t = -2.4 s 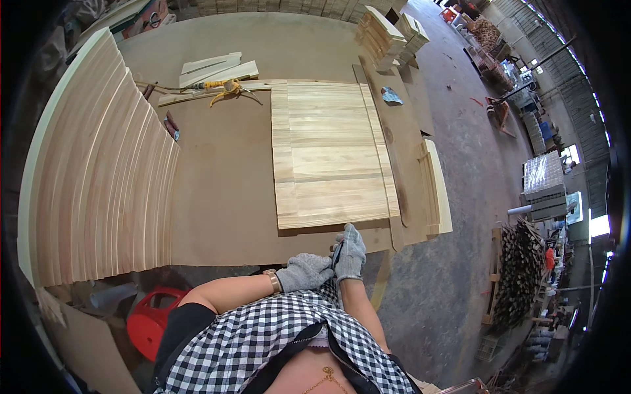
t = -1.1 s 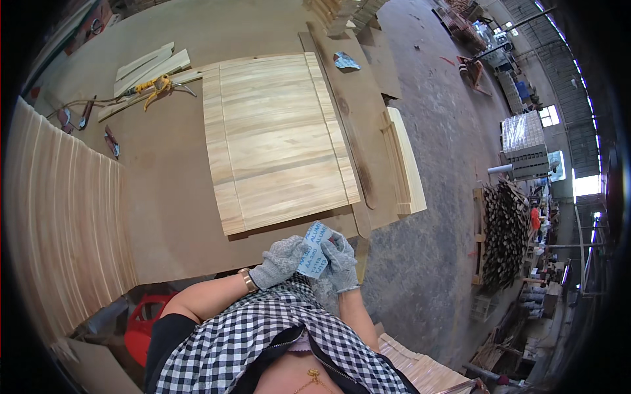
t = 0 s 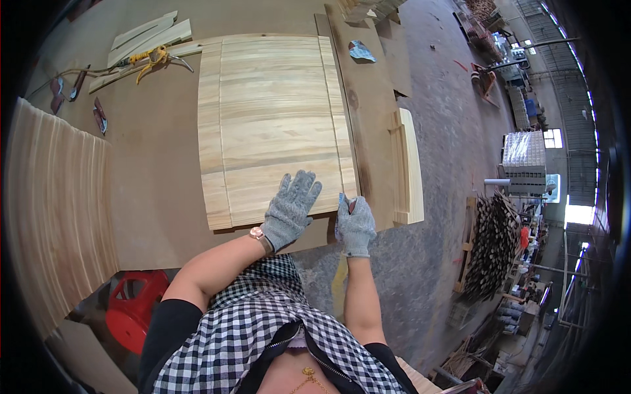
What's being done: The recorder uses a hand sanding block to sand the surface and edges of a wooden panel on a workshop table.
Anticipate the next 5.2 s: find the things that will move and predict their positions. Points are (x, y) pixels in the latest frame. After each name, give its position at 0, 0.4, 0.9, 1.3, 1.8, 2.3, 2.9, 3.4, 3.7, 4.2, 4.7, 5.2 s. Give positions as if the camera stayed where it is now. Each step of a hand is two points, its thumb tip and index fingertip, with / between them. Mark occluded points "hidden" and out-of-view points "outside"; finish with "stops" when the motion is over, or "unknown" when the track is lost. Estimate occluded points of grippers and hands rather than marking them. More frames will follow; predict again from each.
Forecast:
blue-backed folded sandpaper: (346, 204) (343, 195) (344, 190) (338, 147) (358, 223) (347, 206) (345, 163) (342, 148) (350, 219) (358, 216) (339, 155) (341, 151)
right hand: (341, 199)/(351, 211) (343, 193)/(346, 202) (343, 189)/(348, 196) (337, 145)/(343, 151) (353, 218)/(359, 226) (346, 199)/(352, 210) (344, 162)/(350, 171) (343, 149)/(348, 155) (350, 213)/(356, 223) (358, 206)/(366, 218) (336, 151)/(344, 157) (337, 147)/(345, 156)

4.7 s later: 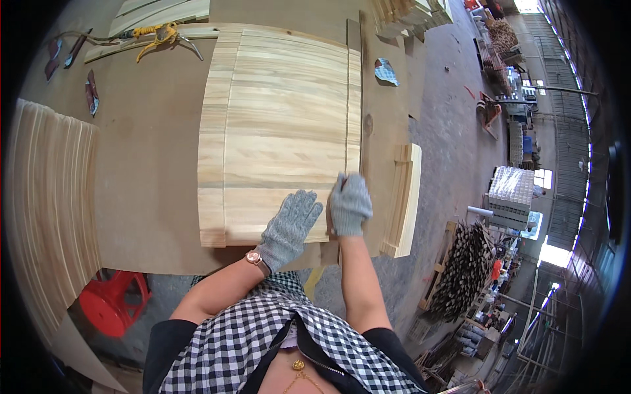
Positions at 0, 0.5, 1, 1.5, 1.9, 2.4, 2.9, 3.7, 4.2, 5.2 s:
blue-backed folded sandpaper: (344, 181) (347, 178) (351, 167) (348, 168) (342, 199) (347, 180) (347, 193) (348, 168) (351, 126) (354, 65)
left hand: (301, 233)/(319, 204) (303, 233)/(321, 206) (303, 233)/(323, 205) (304, 235)/(323, 205) (301, 234)/(317, 203) (302, 238)/(318, 202) (308, 162)/(315, 128) (316, 59)/(302, 46) stops
right hand: (342, 177)/(348, 183) (344, 173)/(350, 183) (346, 166)/(352, 174) (346, 163)/(352, 172) (338, 192)/(345, 197) (340, 175)/(347, 183) (341, 186)/(347, 197) (345, 160)/(348, 167) (347, 119)/(351, 126) (352, 61)/(359, 69)

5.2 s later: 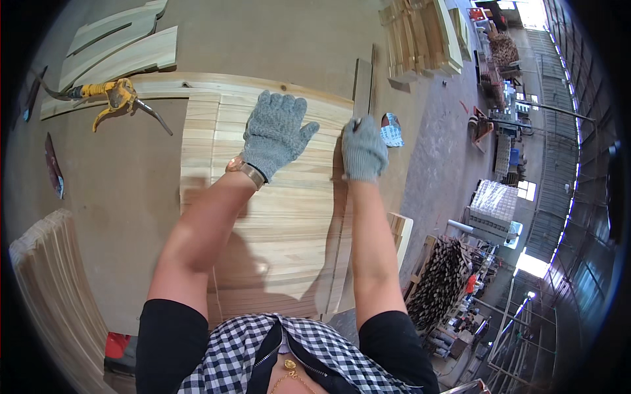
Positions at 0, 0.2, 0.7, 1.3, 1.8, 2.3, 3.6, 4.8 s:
blue-backed folded sandpaper: (356, 125) (344, 207) (344, 210) (344, 214) (345, 198) (360, 114) hidden hidden
right hand: (354, 122)/(361, 130) (341, 202)/(348, 212) (370, 133)/(381, 141) (341, 202)/(346, 213) (343, 189)/(347, 201) (358, 113)/(363, 122) (359, 117)/(368, 122) (332, 258)/(340, 259)

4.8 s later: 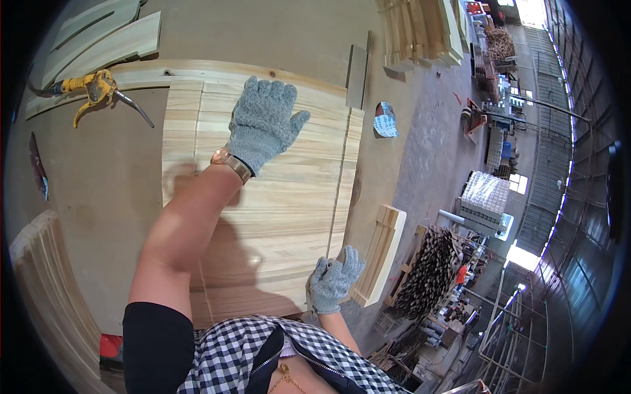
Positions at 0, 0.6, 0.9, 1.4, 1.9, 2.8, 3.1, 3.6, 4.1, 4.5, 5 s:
blue-backed folded sandpaper: hidden hidden hidden hidden hidden (327, 256) (309, 265) (312, 283) (319, 235) (314, 249) (313, 268)
left hand: (304, 114)/(287, 92) (303, 112)/(285, 88) (300, 112)/(281, 88) (296, 113)/(279, 87) (294, 111)/(276, 87) (294, 109)/(275, 87) (293, 108)/(275, 87) (296, 109)/(276, 83) (298, 112)/(279, 85) (296, 112)/(275, 88) (302, 114)/(283, 86)
right hand: (323, 253)/(332, 255) (331, 190)/(341, 189) (317, 271)/(324, 274) (341, 100)/(348, 99) (314, 271)/(321, 271) (331, 250)/(357, 237) (313, 264)/(331, 257) (315, 283)/(319, 283) (318, 238)/(321, 232) (314, 249)/(317, 247) (339, 118)/(342, 114)

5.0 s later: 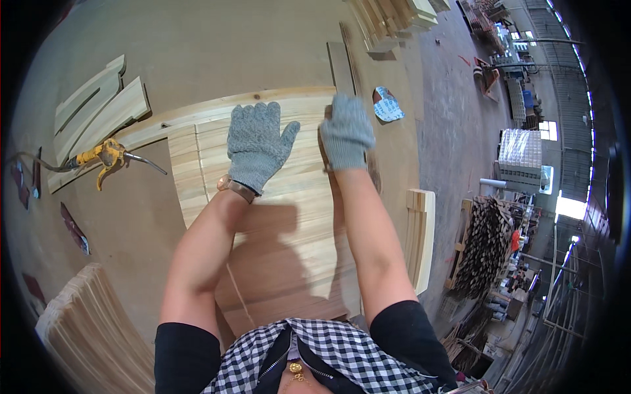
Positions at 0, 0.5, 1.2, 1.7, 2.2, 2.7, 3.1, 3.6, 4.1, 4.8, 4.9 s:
blue-backed folded sandpaper: (349, 269) (352, 286) (352, 303) (353, 313) (362, 263) (349, 240) (335, 171) (336, 92) (357, 244) (352, 204) (356, 251)
right hand: (334, 116)/(335, 112) (351, 286)/(353, 282) (330, 127)/(332, 121) (355, 315)/(357, 311) (357, 258)/(363, 264) (347, 229)/(358, 237) (338, 166)/(347, 169) (338, 87)/(347, 91) (357, 230)/(362, 238) (354, 193)/(360, 204) (356, 241)/(361, 254)

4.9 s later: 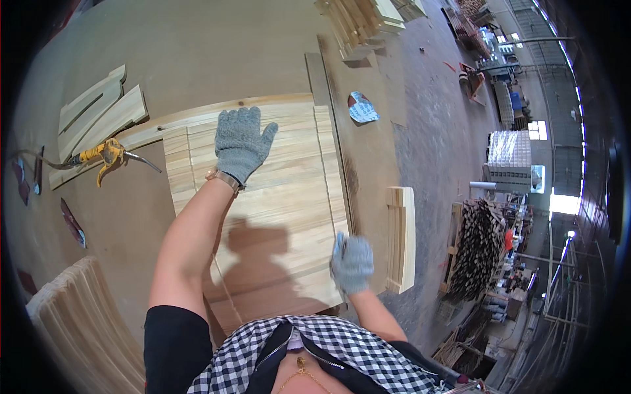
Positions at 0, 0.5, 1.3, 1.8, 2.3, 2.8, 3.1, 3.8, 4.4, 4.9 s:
blue-backed folded sandpaper: (340, 246) (364, 304) hidden hidden hidden (276, 293) (270, 290) (213, 137) (240, 282) (212, 134)
grooved wooden panel: (260, 207) (260, 207) (266, 205) (262, 200) (269, 201) (272, 216) stops
left hand: (275, 126)/(254, 110) (266, 153)/(255, 124) (223, 295)/(206, 281) (216, 291)/(196, 280) (228, 295)/(213, 283) (256, 313)/(238, 293) (256, 310)/(241, 291) (250, 317)/(247, 303) (252, 317)/(248, 299) (248, 316)/(249, 304)
right hand: (339, 237)/(345, 249) (368, 292)/(370, 299) (346, 259)/(351, 265) (344, 253)/(348, 256) (349, 250)/(355, 251) (277, 278)/(284, 274) (266, 272)/(274, 270) (209, 103)/(218, 102) (237, 262)/(239, 259) (207, 109)/(219, 108)

